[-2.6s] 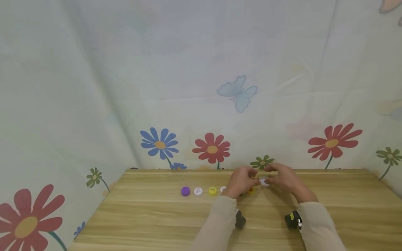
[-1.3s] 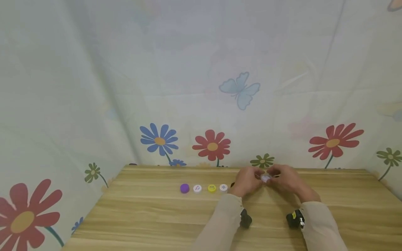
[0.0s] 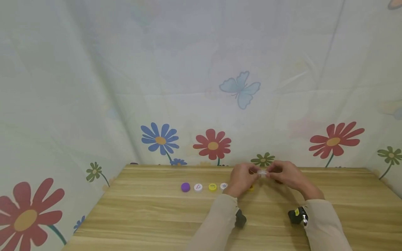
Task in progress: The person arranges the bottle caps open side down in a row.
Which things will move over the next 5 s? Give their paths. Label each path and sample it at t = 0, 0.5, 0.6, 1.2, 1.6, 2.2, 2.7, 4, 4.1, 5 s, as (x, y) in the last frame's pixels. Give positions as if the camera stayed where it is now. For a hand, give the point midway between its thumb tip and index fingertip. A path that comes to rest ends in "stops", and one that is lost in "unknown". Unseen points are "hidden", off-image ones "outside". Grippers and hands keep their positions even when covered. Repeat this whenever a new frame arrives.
plain white bottle cap: (263, 173) (263, 172) (264, 173) (263, 172) (263, 173) (263, 176) (264, 179) (263, 184) stops
left hand: (255, 171) (255, 170) (255, 170) (256, 171) (256, 171) (257, 175) (258, 179) (256, 184) stops
right hand: (260, 173) (261, 171) (261, 170) (260, 171) (259, 173) (260, 176) (260, 179) (260, 185) stops

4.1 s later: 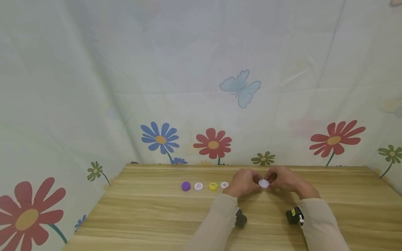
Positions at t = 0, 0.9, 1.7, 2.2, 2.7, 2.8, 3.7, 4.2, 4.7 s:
dark red-brown bottle cap: (279, 179) (279, 179) (279, 179) (279, 179) (279, 179) (280, 178) (278, 174) (277, 171) (276, 170)
left hand: (257, 183) (257, 183) (259, 176) (265, 174) (269, 175) (269, 175) (270, 174) (269, 171) (269, 169)
right hand: (261, 184) (261, 184) (266, 174) (273, 170) (276, 174) (275, 175) (274, 172) stops

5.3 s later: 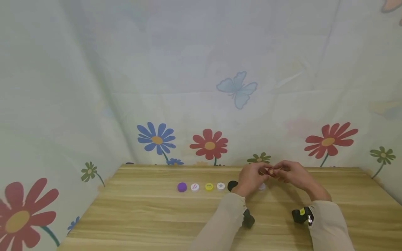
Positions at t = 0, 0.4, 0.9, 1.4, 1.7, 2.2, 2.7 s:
dark red-brown bottle cap: (271, 171) (271, 171) (271, 174) (272, 179) (272, 181) (272, 183) (272, 184)
left hand: (266, 170) (266, 171) (265, 174) (266, 179) stops
right hand: (268, 169) (266, 171) (268, 174) (268, 179) (268, 181) stops

